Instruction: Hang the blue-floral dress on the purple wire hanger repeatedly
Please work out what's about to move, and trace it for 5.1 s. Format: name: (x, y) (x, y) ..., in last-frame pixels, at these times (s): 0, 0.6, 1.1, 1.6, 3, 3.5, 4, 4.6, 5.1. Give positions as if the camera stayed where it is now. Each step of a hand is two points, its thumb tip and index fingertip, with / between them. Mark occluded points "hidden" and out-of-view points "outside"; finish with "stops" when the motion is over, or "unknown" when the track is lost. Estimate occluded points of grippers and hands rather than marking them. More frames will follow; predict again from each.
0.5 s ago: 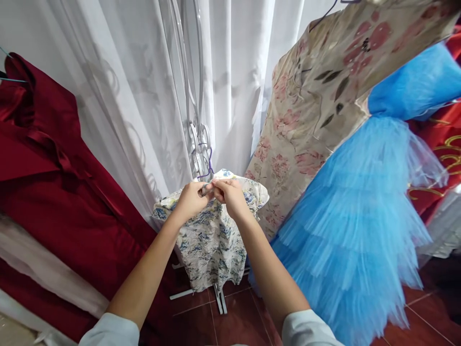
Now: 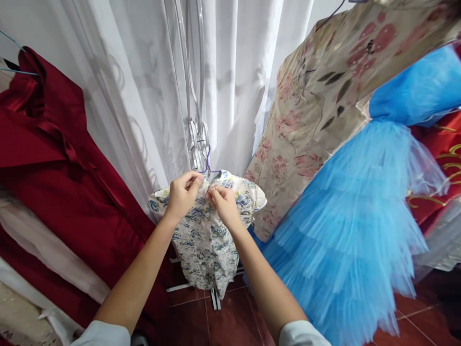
white dress with blue floral print: (205, 232) (215, 252) (241, 284) (228, 250) (215, 257) (210, 249) (206, 243) (200, 234) (206, 224)
purple wire hanger: (209, 172) (209, 172) (209, 172) (201, 183) (200, 211) (199, 196) (198, 185) (200, 181) (200, 181)
left hand: (203, 179)/(204, 182) (174, 228)/(175, 228) (228, 261)/(222, 262) (197, 240)/(199, 242) (185, 193)/(187, 195) unknown
right hand: (210, 190)/(208, 201) (225, 226)/(225, 239) (253, 240)/(249, 245) (228, 183)/(229, 186) (272, 269)/(252, 264) (251, 296)/(240, 305) (227, 253)/(224, 259) (217, 240)/(222, 250) (211, 248)/(214, 258)

